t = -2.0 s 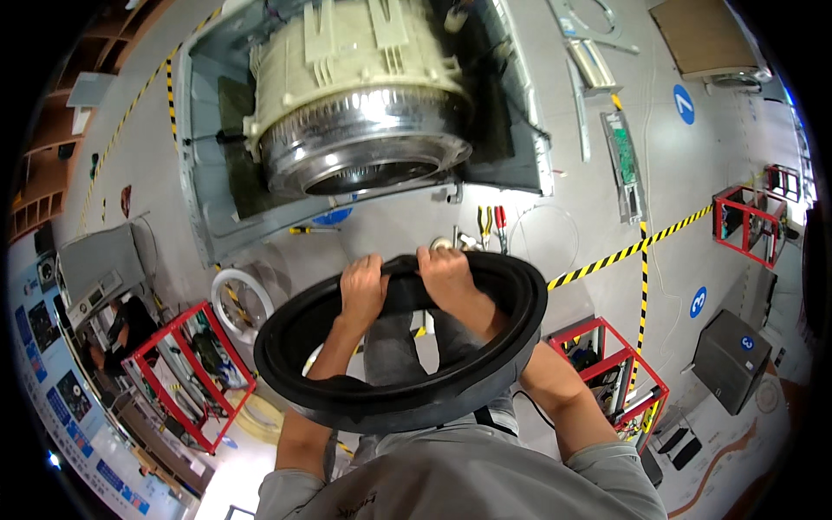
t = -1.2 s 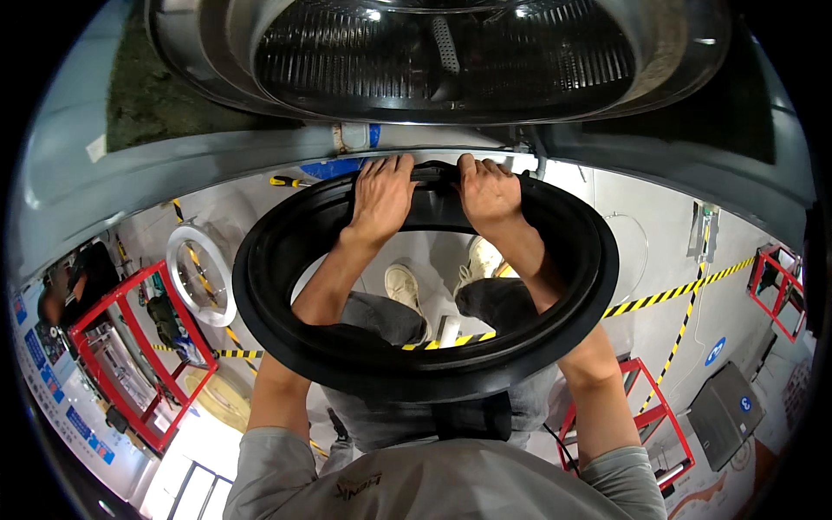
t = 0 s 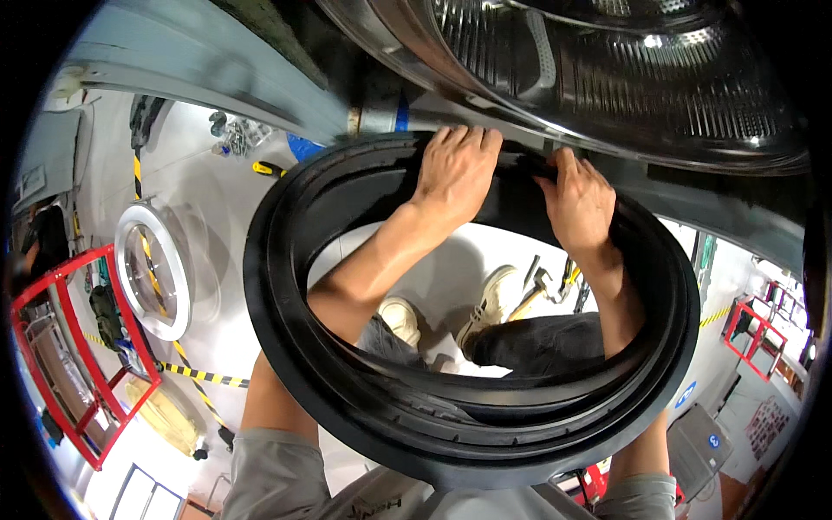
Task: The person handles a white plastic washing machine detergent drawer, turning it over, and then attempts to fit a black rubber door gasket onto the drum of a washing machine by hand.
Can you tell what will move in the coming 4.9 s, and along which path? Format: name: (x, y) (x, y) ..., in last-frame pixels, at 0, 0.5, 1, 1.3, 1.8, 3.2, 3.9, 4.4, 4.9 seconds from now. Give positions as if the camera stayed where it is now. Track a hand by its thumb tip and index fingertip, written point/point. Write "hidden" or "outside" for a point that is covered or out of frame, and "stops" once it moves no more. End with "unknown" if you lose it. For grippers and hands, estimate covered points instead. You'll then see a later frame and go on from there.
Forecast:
black rubber door gasket: (471, 307) (481, 285) (437, 215) (360, 223) (337, 240) (348, 242) (448, 263) (437, 248) (422, 250)
left hand: (480, 160)/(486, 152) (486, 160)/(484, 147) (461, 161)/(458, 143) (430, 155)/(418, 139) (402, 160)/(390, 150) (385, 157)/(379, 160) (405, 174)/(391, 159) (402, 165)/(390, 149) (401, 167)/(389, 150)
right hand: (545, 177)/(558, 162) (541, 177)/(551, 158) (515, 157)/(519, 138) (465, 148)/(481, 134) (437, 149)/(435, 122) (427, 153)/(422, 126) (449, 163)/(456, 145) (441, 152)/(452, 132) (440, 153)/(450, 131)

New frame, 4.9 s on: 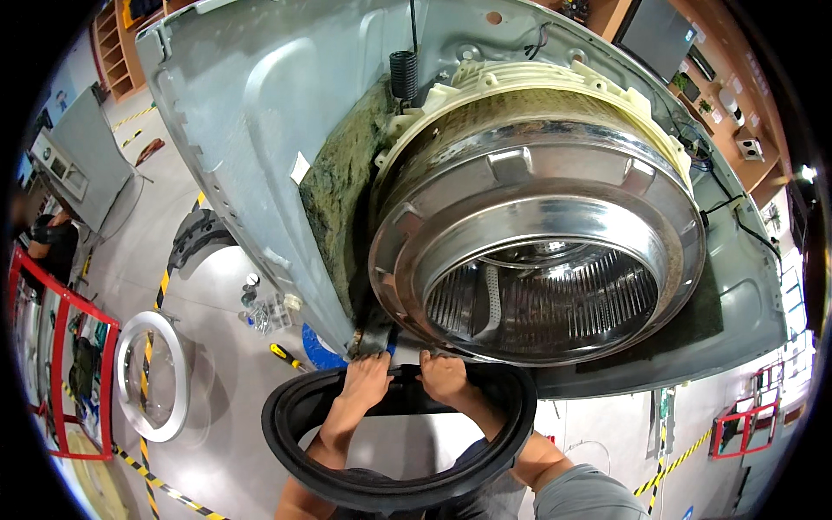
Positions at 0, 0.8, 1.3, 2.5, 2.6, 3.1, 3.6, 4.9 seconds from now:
black rubber door gasket: (399, 435) (400, 438) (400, 437) (397, 445) (397, 446) (403, 453) (411, 447) (402, 416)
left hand: (391, 377)/(384, 364) (391, 377)/(384, 365) (389, 378)/(384, 365) (386, 378)/(381, 364) (386, 378)/(381, 364) (386, 379)/(382, 366) (381, 380)/(383, 375) (388, 383)/(389, 382)
right hand: (419, 370)/(427, 355) (422, 373)/(428, 361) (420, 376)/(428, 360) (416, 376)/(424, 359) (416, 375)/(424, 359) (418, 377)/(426, 362) (421, 384)/(426, 373) (429, 367)/(430, 355)

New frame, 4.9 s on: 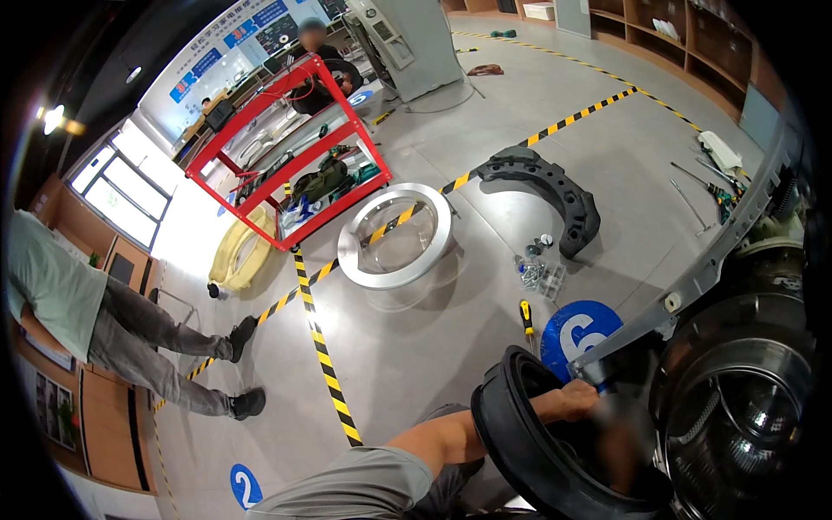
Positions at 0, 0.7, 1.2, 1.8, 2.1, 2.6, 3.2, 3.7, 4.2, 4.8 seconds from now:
black rubber door gasket: (562, 442) (563, 441) (562, 442) (561, 441) (561, 442) (559, 444) (558, 443) (558, 440) (556, 441) (539, 442)
left hand: (582, 411)/(584, 410) (579, 407)/(579, 408) (577, 408)/(580, 406) (574, 409)/(580, 404) (575, 410)/(580, 405) (574, 408)/(578, 405) (570, 409)/(576, 405) (575, 405)/(578, 402) (569, 406)/(575, 403) (564, 401)/(566, 399)
right hand: (616, 428)/(627, 420) (599, 436)/(603, 432) (598, 436)/(604, 432) (592, 437)/(608, 428) (592, 437)/(607, 429) (591, 439)/(607, 429) (588, 438)/(606, 430) (587, 437)/(606, 428) (587, 436)/(605, 425) (569, 428)/(590, 412)

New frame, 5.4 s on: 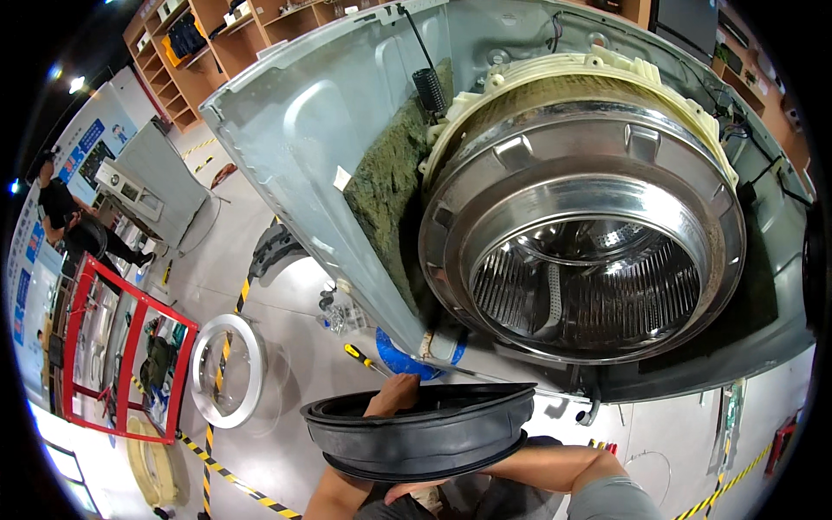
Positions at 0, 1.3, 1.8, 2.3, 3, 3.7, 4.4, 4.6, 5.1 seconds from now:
black rubber door gasket: (419, 430) (427, 405) (431, 397) (429, 397) (386, 363) (317, 363) (306, 356) (311, 350) (336, 359)
left hand: (419, 395)/(421, 367) (454, 414)/(461, 392) (457, 412)/(465, 391) (440, 406)/(450, 387) (340, 340)/(370, 323) (298, 339)/(315, 331) (281, 331)/(301, 317) (276, 325)/(300, 303) (294, 351)/(312, 343)
right hand: (384, 476)/(377, 451) (397, 445)/(390, 421) (400, 435)/(397, 453) (393, 436)/(368, 432) (396, 487)/(388, 471) (400, 483)/(393, 465) (403, 480)/(398, 462) stops

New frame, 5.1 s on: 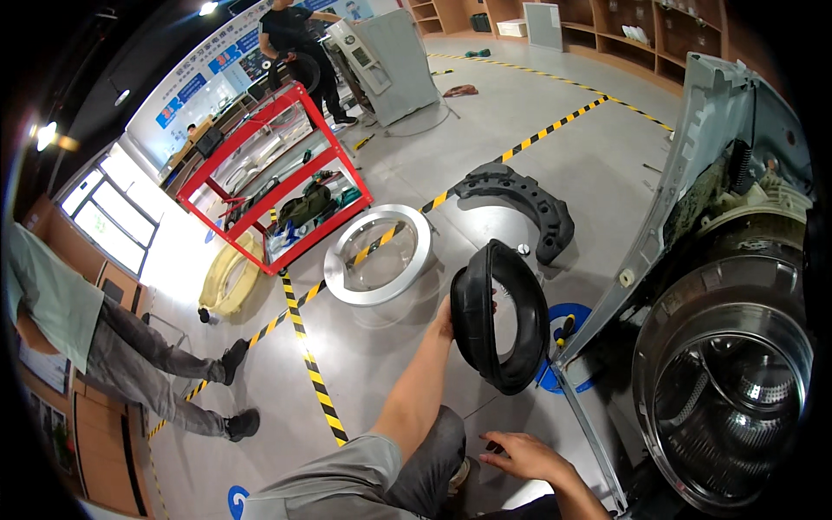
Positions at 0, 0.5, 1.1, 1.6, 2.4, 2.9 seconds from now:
black rubber door gasket: (499, 317) (496, 330) (474, 330) stops
left hand: (468, 284)/(488, 289) (425, 319)/(442, 322) (396, 291)/(404, 294) (362, 174)/(422, 163) unknown
right hand: (483, 457)/(486, 438) (487, 458)/(492, 439) (479, 454)/(483, 435) (532, 446)/(528, 458) unknown

